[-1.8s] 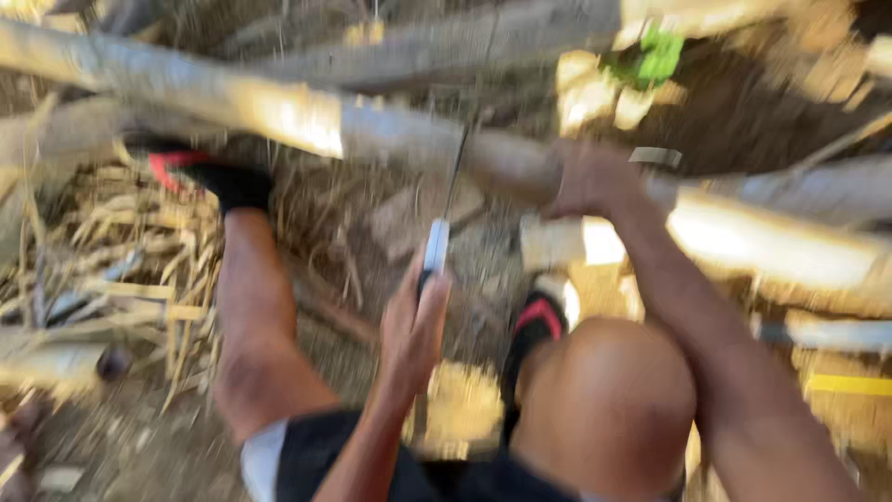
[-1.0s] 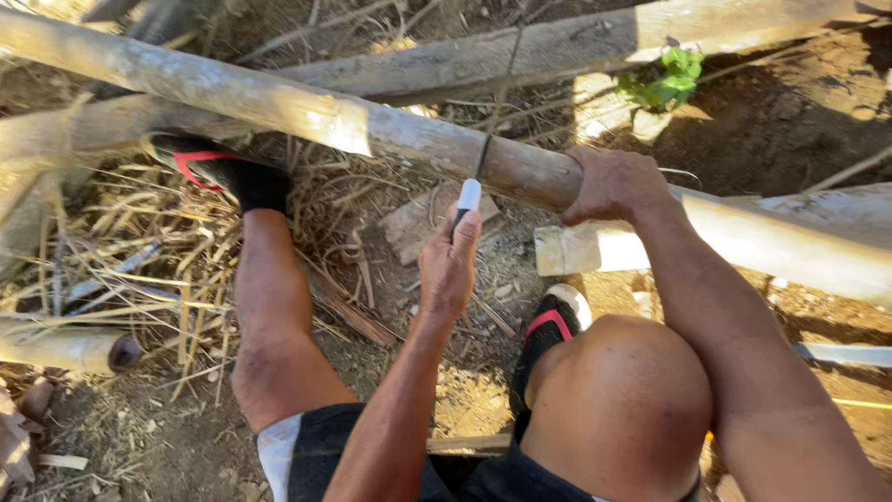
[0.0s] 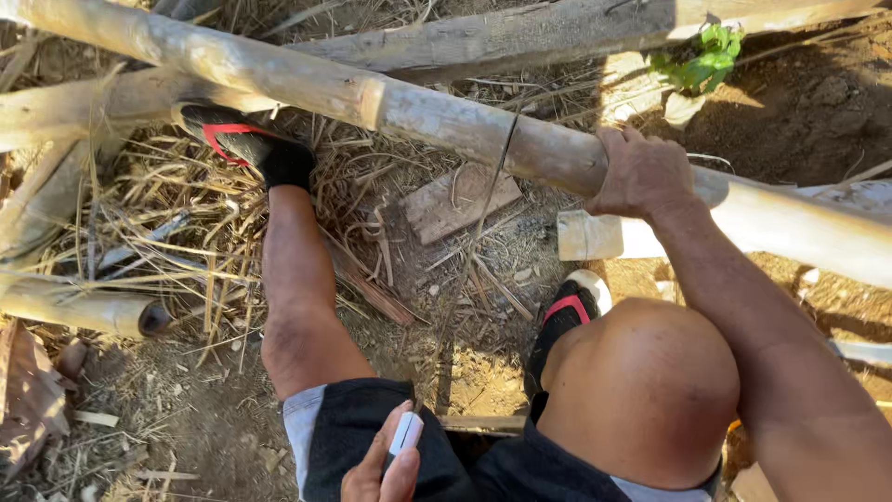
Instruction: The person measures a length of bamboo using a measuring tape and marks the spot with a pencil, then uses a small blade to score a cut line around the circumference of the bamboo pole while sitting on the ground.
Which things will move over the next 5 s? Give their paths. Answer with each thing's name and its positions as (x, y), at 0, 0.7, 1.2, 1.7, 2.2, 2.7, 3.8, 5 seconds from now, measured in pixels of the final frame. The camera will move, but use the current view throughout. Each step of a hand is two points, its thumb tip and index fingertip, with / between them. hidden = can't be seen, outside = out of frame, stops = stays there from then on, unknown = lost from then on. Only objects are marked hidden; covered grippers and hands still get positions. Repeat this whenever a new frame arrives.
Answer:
hand saw with white and black handle: (415, 410) (423, 389) (505, 175) (467, 249) (412, 404) (500, 173) (504, 175) (454, 287)
left hand: (410, 440)/(405, 407) (417, 412)/(411, 378) (498, 208)/(490, 208) (460, 288)/(448, 267) (405, 418)/(400, 384) (500, 200)/(485, 187) (491, 218)/(483, 209) (441, 314)/(436, 295)

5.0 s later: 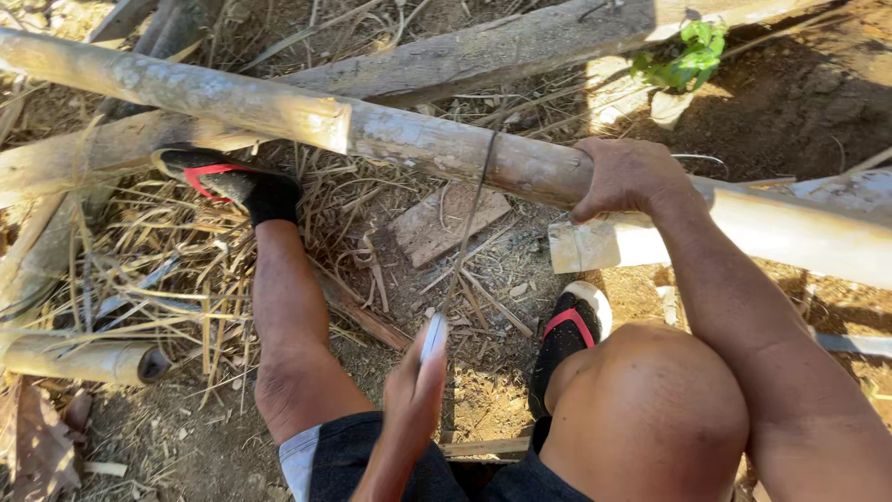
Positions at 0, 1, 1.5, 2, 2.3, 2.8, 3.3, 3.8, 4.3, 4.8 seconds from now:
hand saw with white and black handle: (442, 311) (471, 209) (460, 235) (417, 402) (463, 227) (429, 316) (478, 190) (470, 199) (443, 294) (408, 392)
left hand: (429, 342)/(425, 320) (465, 259)/(463, 254) (449, 289)/(444, 275) (420, 399)/(416, 363) (457, 271)/(460, 268) (416, 371)/(412, 343) (475, 223)/(476, 211) (460, 250)/(459, 248) (433, 331)/(424, 310) (402, 418)/(399, 383)
right hand: (581, 227)/(579, 158) (580, 223)/(581, 159) (580, 222)/(580, 155) (584, 223)/(578, 162) (580, 226)/(578, 156) (582, 222)/(577, 158) (579, 226)/(578, 155) (600, 232)/(609, 157) (602, 234)/(612, 153) (614, 230)/(609, 155)

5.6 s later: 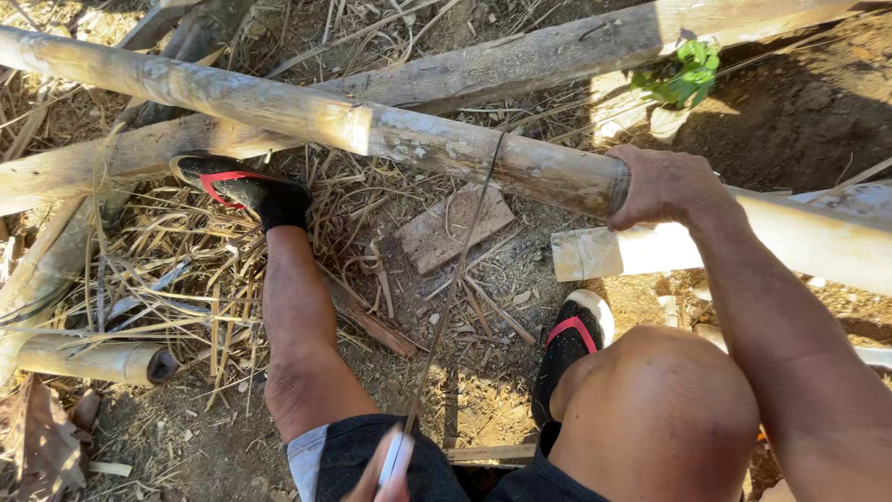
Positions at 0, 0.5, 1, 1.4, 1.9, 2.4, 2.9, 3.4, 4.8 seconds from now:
hand saw with white and black handle: (407, 430) (487, 202) (449, 289) (451, 296) (480, 212) (470, 231) (465, 249) (409, 415) (418, 436)
left hand: (393, 436)/(396, 401) (475, 247)/(475, 241) (437, 327)/(430, 301) (440, 348)/(435, 322) (473, 245)/(477, 236) (459, 275)/(459, 260) (455, 295)/(449, 278) (404, 443)/(402, 409) (415, 465)/(405, 421)

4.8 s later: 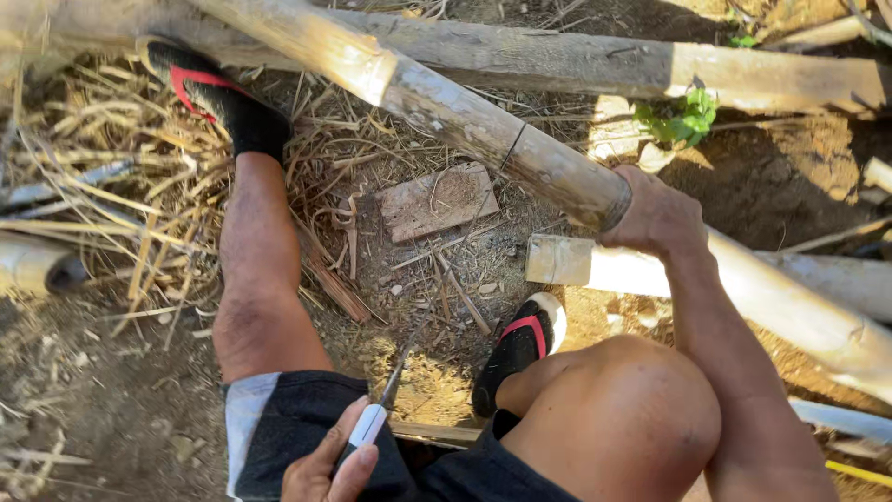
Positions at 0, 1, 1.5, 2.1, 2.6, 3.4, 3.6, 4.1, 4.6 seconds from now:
hand saw with white and black handle: (382, 402) (472, 231) (387, 372) (444, 267) (505, 167) (497, 173) (499, 172) (454, 259) (487, 198)
left hand: (375, 430)/(369, 384) (457, 281)/(445, 254) (373, 408)/(370, 364) (418, 315)/(414, 287) (497, 202)/(487, 200) (488, 208)/(480, 191) (487, 207)/(481, 180) (431, 303)/(430, 274) (475, 230)/(466, 210)

